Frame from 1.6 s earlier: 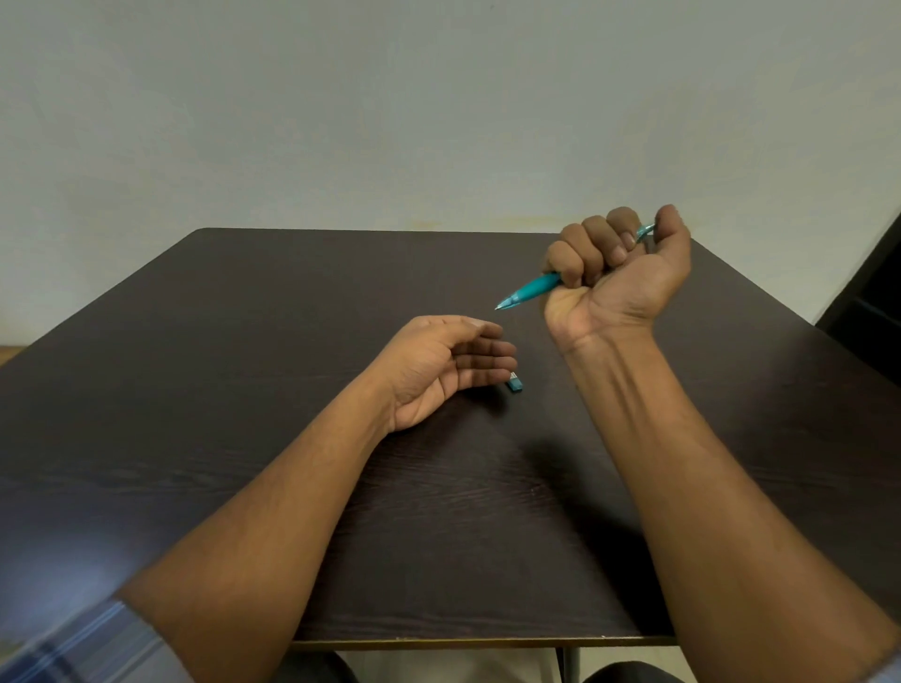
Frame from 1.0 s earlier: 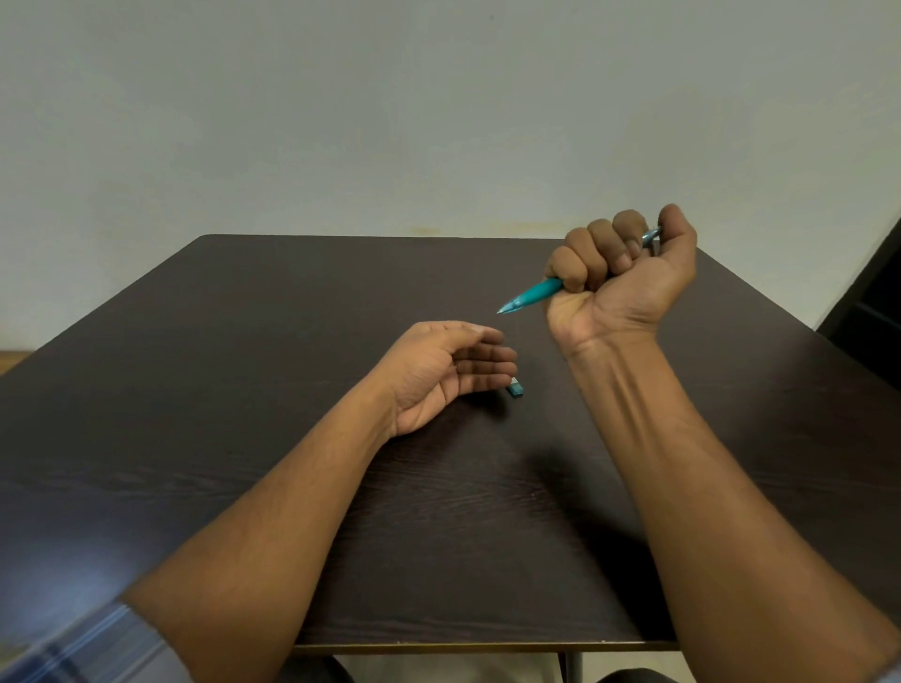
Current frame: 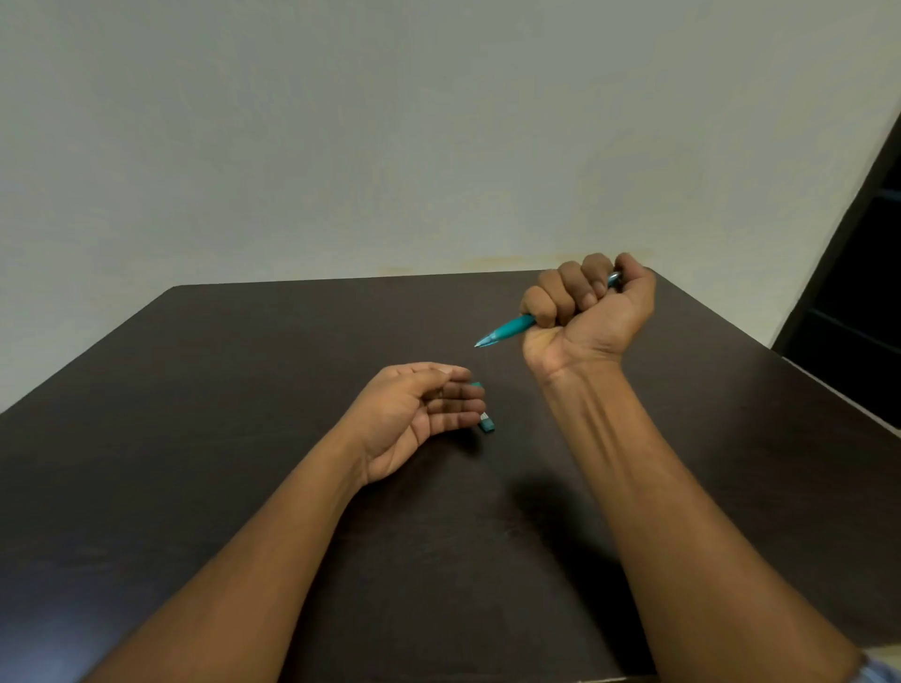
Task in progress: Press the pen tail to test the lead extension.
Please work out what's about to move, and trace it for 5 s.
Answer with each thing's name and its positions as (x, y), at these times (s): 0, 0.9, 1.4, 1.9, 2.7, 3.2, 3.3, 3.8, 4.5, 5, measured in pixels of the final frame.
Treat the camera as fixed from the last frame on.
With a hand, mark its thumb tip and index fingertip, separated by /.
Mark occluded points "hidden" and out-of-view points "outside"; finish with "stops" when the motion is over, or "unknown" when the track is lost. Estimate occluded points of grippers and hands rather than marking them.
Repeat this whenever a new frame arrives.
teal mechanical pencil: (552, 311) (545, 311) (492, 169) (513, 167) (496, 151) (537, 31) (555, 23) (535, 62) (516, 41) (562, 24)
left hand: (446, 375)/(469, 381) (449, 376)/(470, 381) (457, 366)/(474, 375) (447, 352)/(469, 354) (405, 286)/(421, 275) (370, 147)/(386, 142) (347, 113)/(371, 113) (394, 90)/(437, 76) (359, 104)/(417, 55) (374, 77)/(409, 58)
right hand: (614, 257)/(600, 296) (605, 263)/(587, 297) (585, 109)/(543, 131) (608, 108)/(567, 137) (581, 98)/(556, 133) outside outside (644, 0)/(605, 23) outside outside

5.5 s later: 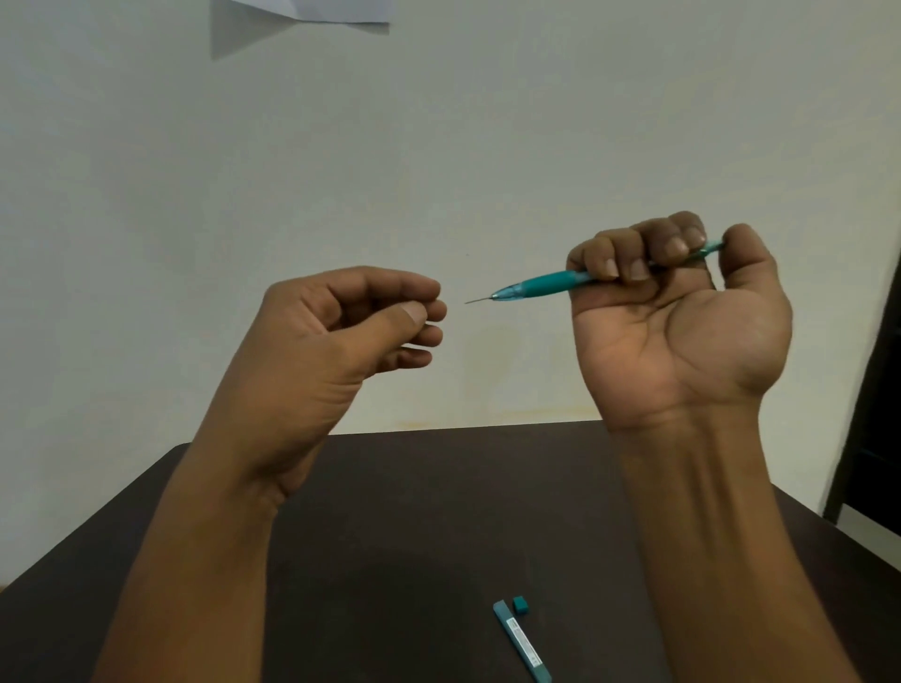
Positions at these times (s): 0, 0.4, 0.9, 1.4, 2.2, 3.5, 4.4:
teal mechanical pencil: (608, 272) (613, 272) (621, 270) (611, 273) (634, 267) (639, 261) (628, 265)
left hand: (409, 313)/(432, 296) (420, 318)/(437, 294) (419, 314)/(440, 299) (423, 312)/(445, 300) (438, 334)/(459, 321) (499, 302)/(588, 297) (479, 295)/(571, 302)
right hand: (716, 227)/(693, 251) (722, 229)/(710, 253) (731, 227)/(714, 252) (721, 229)/(709, 253) (745, 207)/(724, 238) (752, 232)/(736, 240) (736, 223)/(734, 238)

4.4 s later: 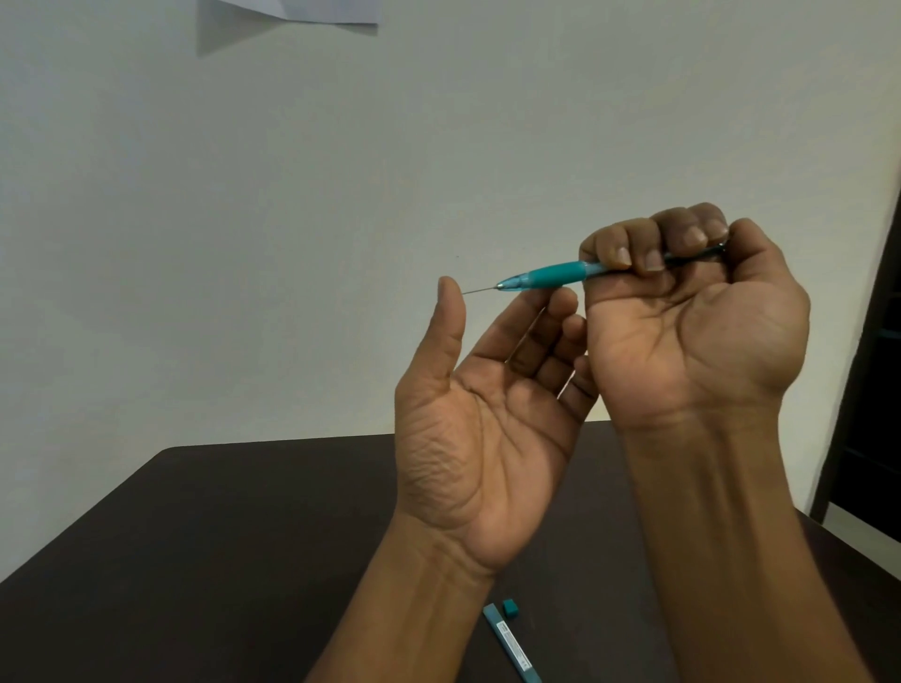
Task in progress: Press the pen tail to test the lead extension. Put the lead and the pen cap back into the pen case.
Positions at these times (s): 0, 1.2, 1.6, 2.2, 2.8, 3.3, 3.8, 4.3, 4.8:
teal mechanical pencil: (612, 266) (602, 263) (557, 302) (458, 383) (446, 405) (485, 420) (480, 444) (476, 450) (482, 460)
left hand: (463, 296)/(556, 303) (481, 301)/(550, 305) (509, 336)/(521, 334) (451, 409)/(463, 404) (447, 429)/(446, 427) (483, 431)/(492, 431) (462, 463)/(485, 464) (464, 473)/(480, 481) (465, 478)/(482, 479)
right hand: (717, 225)/(715, 240) (772, 199)/(684, 217) (577, 213)/(559, 225) (456, 366)/(424, 386) (455, 436)/(440, 420) (493, 441)/(486, 438) (482, 455)/(486, 458) (479, 453)/(496, 454) (506, 462)/(505, 479)

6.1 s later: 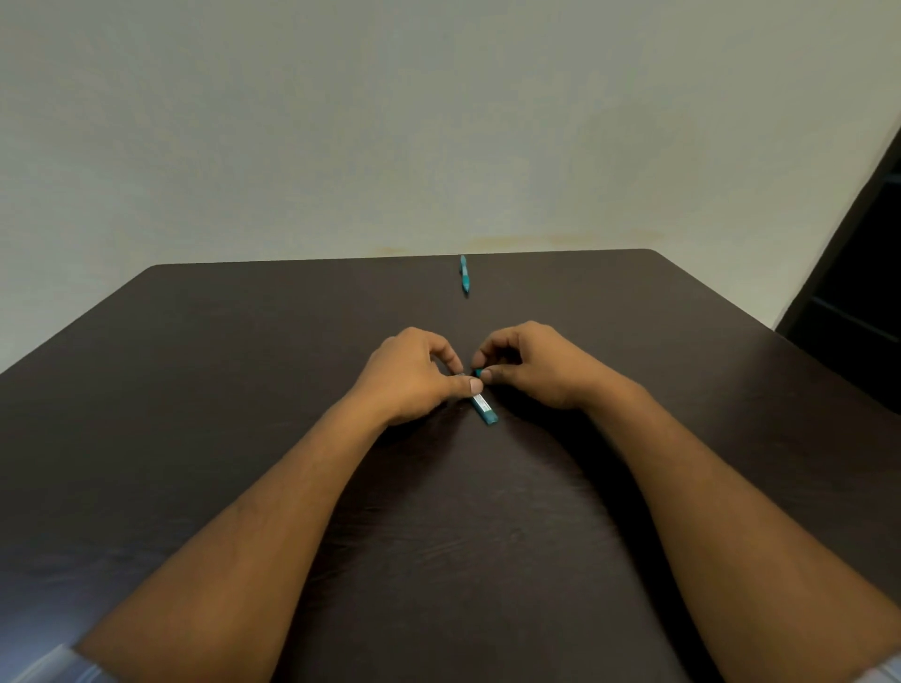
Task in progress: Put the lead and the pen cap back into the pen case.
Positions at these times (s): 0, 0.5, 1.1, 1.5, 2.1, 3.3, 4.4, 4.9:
teal lead case with white label: (479, 400) (482, 399) hidden hidden (465, 345) (465, 334) stops
small teal lead case cap: (479, 372) (494, 355) (510, 336) (490, 340) (480, 338) (475, 330) stops
left hand: (483, 384)/(463, 376) (480, 372)/(454, 393) (494, 381)/(468, 383) (482, 377)/(471, 381) (475, 344)/(473, 340) (467, 335)/(471, 320) (455, 330)/(469, 316) (455, 332)/(470, 313)
right hand: (482, 374)/(475, 369) (487, 353)/(485, 358) (514, 337)/(510, 333) (494, 343)/(488, 330) (488, 341)/(477, 336) (482, 327)/(478, 328) stops

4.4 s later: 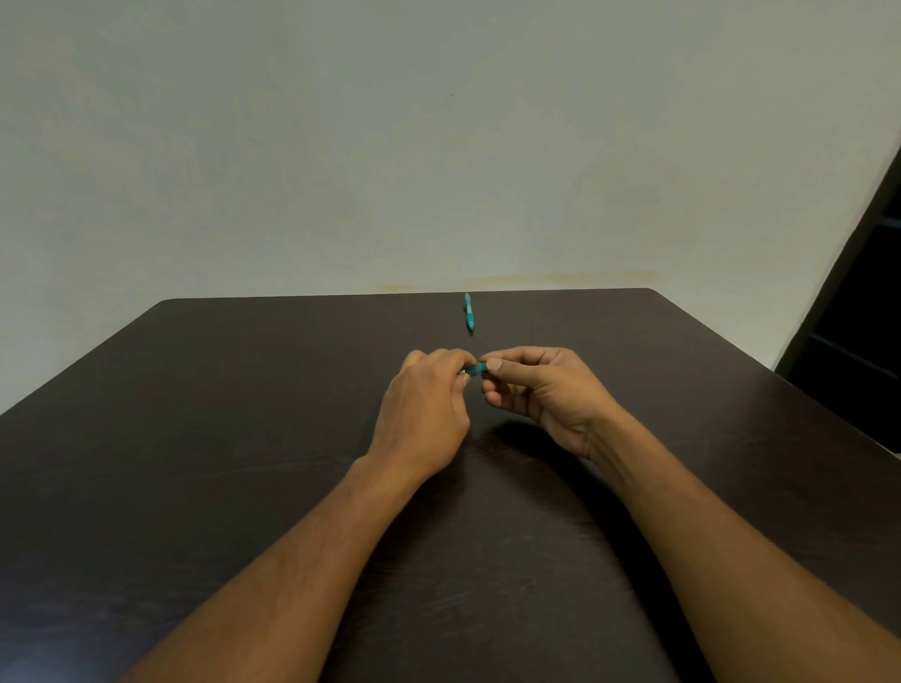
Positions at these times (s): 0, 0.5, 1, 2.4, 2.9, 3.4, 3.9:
teal lead case with white label: (466, 372) (469, 373) (470, 372) (445, 367) (423, 301) (416, 296) (420, 304)
small teal lead case cap: (481, 368) (484, 368) (485, 366) (449, 344) (423, 293) stops
left hand: (461, 370)/(474, 356) (461, 372)/(476, 353) (461, 370)/(482, 354) (445, 360)/(445, 347) (430, 299)/(426, 303) (420, 291)/(408, 304) (425, 306)/(413, 311)
right hand: (490, 368)/(482, 365) (490, 372)/(484, 368) (495, 370)/(485, 368) (482, 364)/(475, 362) (471, 318)/(486, 321) (469, 309)/(481, 318) (468, 309)/(481, 318)

